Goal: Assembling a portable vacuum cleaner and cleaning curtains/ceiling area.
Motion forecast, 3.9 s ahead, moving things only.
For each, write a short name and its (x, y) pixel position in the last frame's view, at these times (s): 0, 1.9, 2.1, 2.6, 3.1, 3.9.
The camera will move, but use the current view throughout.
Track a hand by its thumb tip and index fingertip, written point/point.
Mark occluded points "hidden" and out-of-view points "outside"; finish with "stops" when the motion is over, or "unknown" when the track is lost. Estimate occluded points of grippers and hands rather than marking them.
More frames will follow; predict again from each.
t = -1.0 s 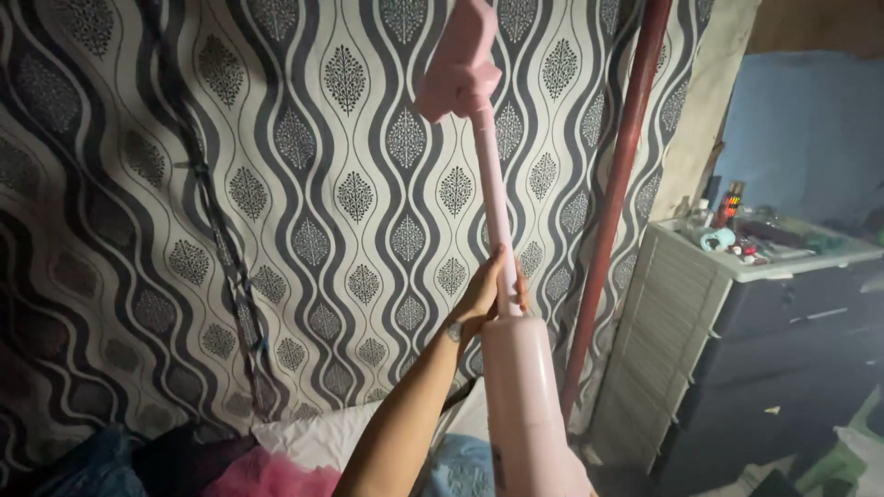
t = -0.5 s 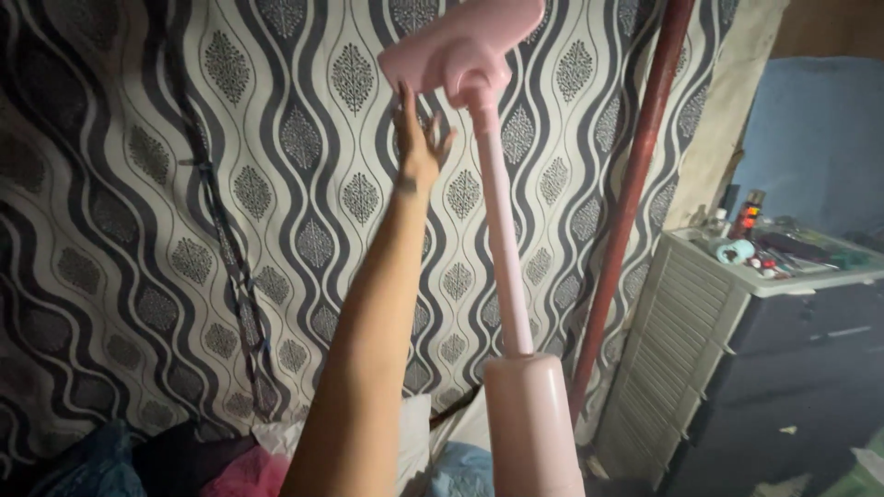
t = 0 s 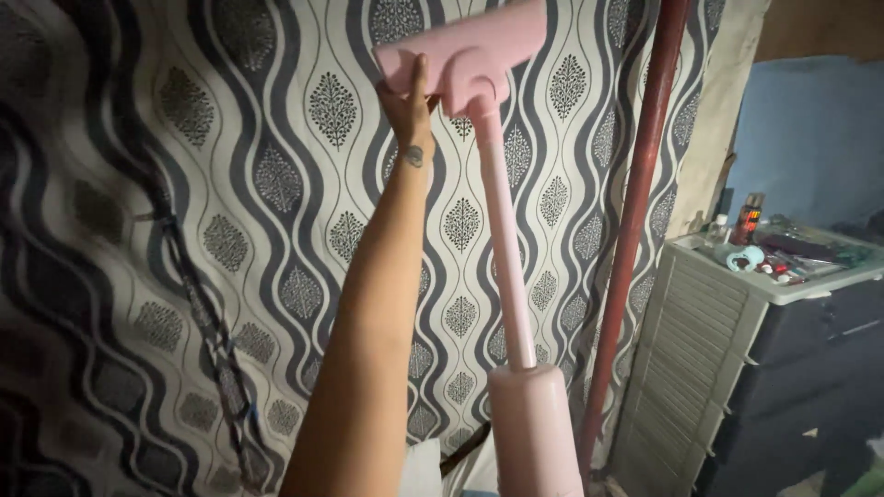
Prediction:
pink stick vacuum cleaner: (526, 376) (485, 121) (477, 90) (477, 78) (492, 57) (508, 59)
left hand: (423, 62)/(395, 65) (511, 149)/(473, 110) (502, 120)/(467, 94) (501, 108)/(469, 81) (522, 88)/(474, 58) (538, 97)/(481, 55)
right hand: (504, 445)/(506, 451) (543, 293)/(524, 303) (539, 242)/(513, 271) (544, 234)/(525, 262) (538, 214)/(527, 253) (531, 234)/(535, 265)

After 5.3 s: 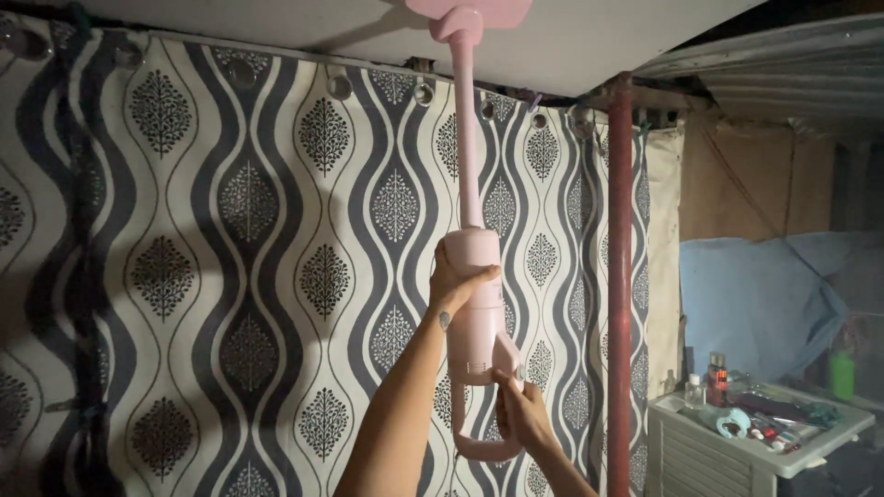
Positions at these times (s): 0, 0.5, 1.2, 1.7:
pink stick vacuum cleaner: (472, 246) (482, 245) (505, 243) (520, 243)
left hand: (496, 270)/(447, 236) (505, 268)/(462, 236) (527, 269)/(482, 232) (546, 268)/(497, 233)
right hand: (500, 370)/(503, 404) (506, 364)/(507, 388) (529, 366)/(533, 395) (551, 371)/(554, 402)

